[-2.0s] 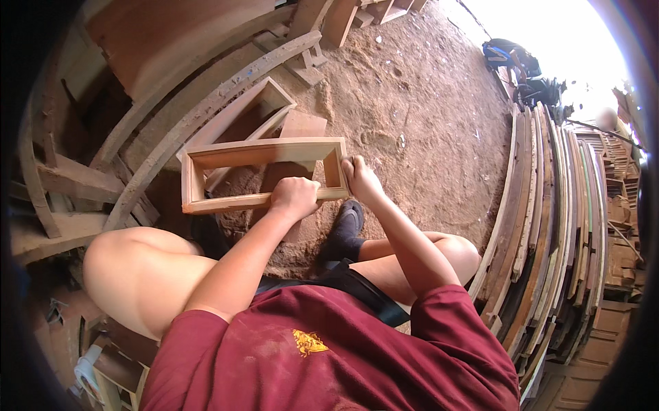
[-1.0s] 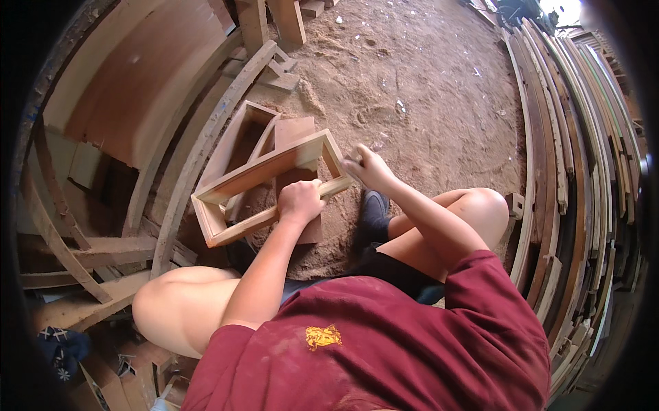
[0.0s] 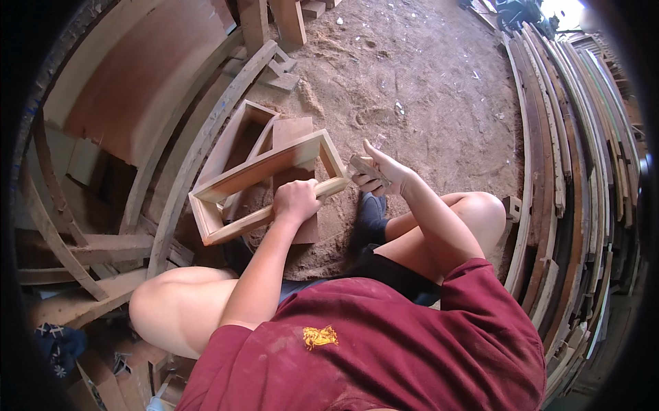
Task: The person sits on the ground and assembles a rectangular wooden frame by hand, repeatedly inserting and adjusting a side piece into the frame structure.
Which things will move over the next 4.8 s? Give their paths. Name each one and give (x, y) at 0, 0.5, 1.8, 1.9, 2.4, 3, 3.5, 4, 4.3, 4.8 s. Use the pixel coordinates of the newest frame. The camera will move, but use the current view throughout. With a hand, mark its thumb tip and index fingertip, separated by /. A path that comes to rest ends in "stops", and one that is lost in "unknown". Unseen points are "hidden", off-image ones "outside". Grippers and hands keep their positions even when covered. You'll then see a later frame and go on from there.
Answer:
small folded piece of sandpaper: (364, 166) (359, 163) (344, 156) (345, 159) (339, 143) (341, 139) (342, 142) (342, 137) (334, 124) (326, 119)
right hand: (362, 145)/(356, 166) (360, 145)/(352, 161) (339, 162)/(352, 164) (339, 164)/(352, 164) (333, 141)/(345, 151) (337, 134)/(344, 144) (337, 137)/(342, 142) (335, 132)/(339, 134) (329, 119)/(336, 127) (323, 113)/(329, 121)

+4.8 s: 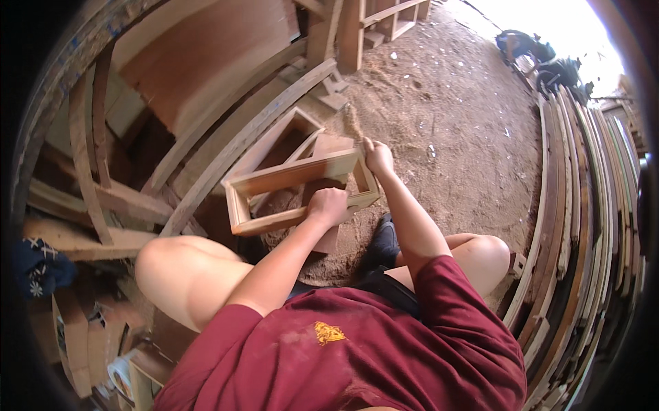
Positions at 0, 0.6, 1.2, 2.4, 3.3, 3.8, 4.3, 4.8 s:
rectangular wooden box frame: (303, 191) (303, 187) (305, 182) (329, 182) stops
small folded piece of sandpaper: (367, 145) (379, 197) (378, 184) (356, 170) (351, 137) (344, 119) (344, 109) (353, 154)
left hand: (353, 207)/(343, 202) (309, 171)/(298, 148) (289, 186)/(277, 183) (311, 170)/(309, 181) (313, 174)/(311, 183) (312, 172)/(308, 180) (311, 172)/(306, 180) (312, 172)/(310, 183)
right hand: (366, 139)/(369, 147) (374, 195)/(386, 200) (376, 183)/(386, 188) (357, 166)/(363, 168) (349, 132)/(355, 139) (345, 114)/(350, 120) (342, 107)/(347, 115) (351, 149)/(355, 151)

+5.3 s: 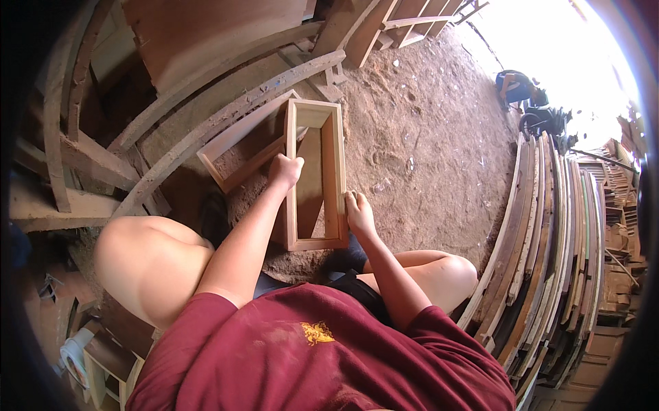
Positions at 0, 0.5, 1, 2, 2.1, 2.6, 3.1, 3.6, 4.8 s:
small folded piece of sandpaper: (348, 198) (346, 203) (343, 166) (350, 234) (352, 229) (346, 172) (343, 107) (340, 120) (343, 113)
left hand: (299, 161)/(293, 172) (300, 162)/(295, 172) (301, 162)/(296, 170) (300, 161)/(281, 145) (298, 162)/(285, 151) (296, 160)/(288, 162) (295, 161)/(282, 159) (294, 163)/(276, 152) (295, 163)/(278, 151)
right hand: (348, 193)/(350, 200) (342, 201)/(353, 206) (337, 164)/(345, 166) (343, 233)/(353, 234) (347, 229)/(358, 234) (343, 168)/(346, 174) (340, 104)/(342, 116) (337, 117)/(342, 121) (342, 111)/(346, 114)

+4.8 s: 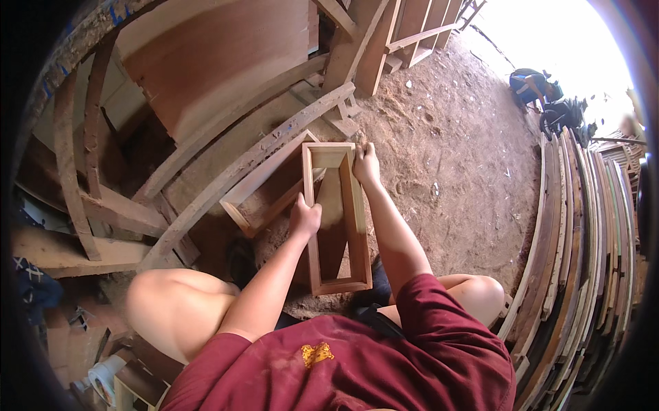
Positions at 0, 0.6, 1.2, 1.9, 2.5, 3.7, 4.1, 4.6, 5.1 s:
small folded piece of sandpaper: (360, 148) (361, 148) (356, 142) (359, 142) (361, 164) (359, 140) (358, 161) (358, 163) (359, 153)

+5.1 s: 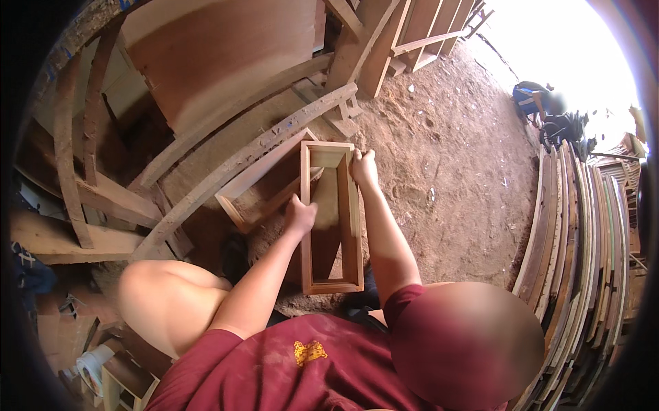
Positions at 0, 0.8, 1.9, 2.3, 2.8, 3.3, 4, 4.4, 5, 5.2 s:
small folded piece of sandpaper: (358, 154) (359, 149) (358, 149) (358, 164) (360, 258) (365, 205) (362, 197) (359, 202) (353, 141) (354, 167)
right hand: (356, 149)/(366, 155) (357, 145)/(365, 151) (356, 145)/(364, 148) (356, 160)/(358, 161) (356, 257)/(363, 246) (364, 205)/(368, 199) (361, 192)/(365, 188) (359, 199)/(365, 193) (353, 139)/(354, 145) (354, 163)/(354, 164)

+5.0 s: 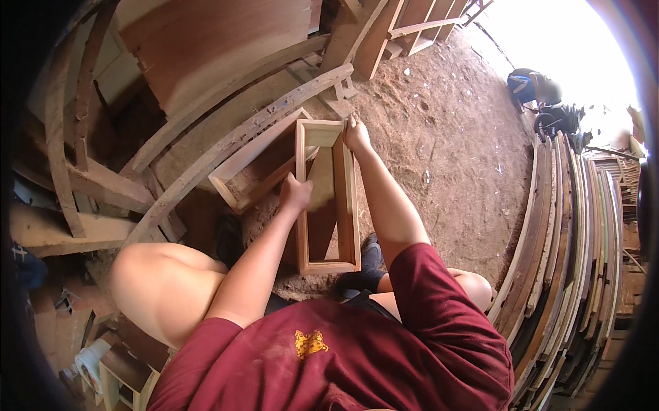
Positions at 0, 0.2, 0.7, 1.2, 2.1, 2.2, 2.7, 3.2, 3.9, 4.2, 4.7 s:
rectangular wooden box frame: (326, 195) (327, 197) (326, 195) (323, 195) (323, 195) (325, 196) (323, 193) (314, 184) stops
small folded piece of sandpaper: (350, 121) (351, 146) (349, 125) (351, 121) (351, 238) (357, 256) (360, 254) (350, 233) (356, 236) (357, 248) (354, 232)
left hand: (308, 181)/(295, 177) (308, 182)/(296, 179) (308, 179)/(295, 176) (306, 175)/(295, 165) (308, 177)/(297, 171) (308, 179)/(294, 172) (309, 176)/(294, 159) (298, 164)/(285, 147) stops
right hand: (350, 119)/(351, 125) (351, 142)/(352, 144) (350, 119)/(350, 128) (350, 115)/(355, 122) (347, 242)/(351, 234) (349, 257)/(352, 253) (351, 256)/(352, 249) (345, 239)/(348, 231) (349, 240)/(361, 224) (350, 253)/(357, 243) (347, 233)/(355, 238)

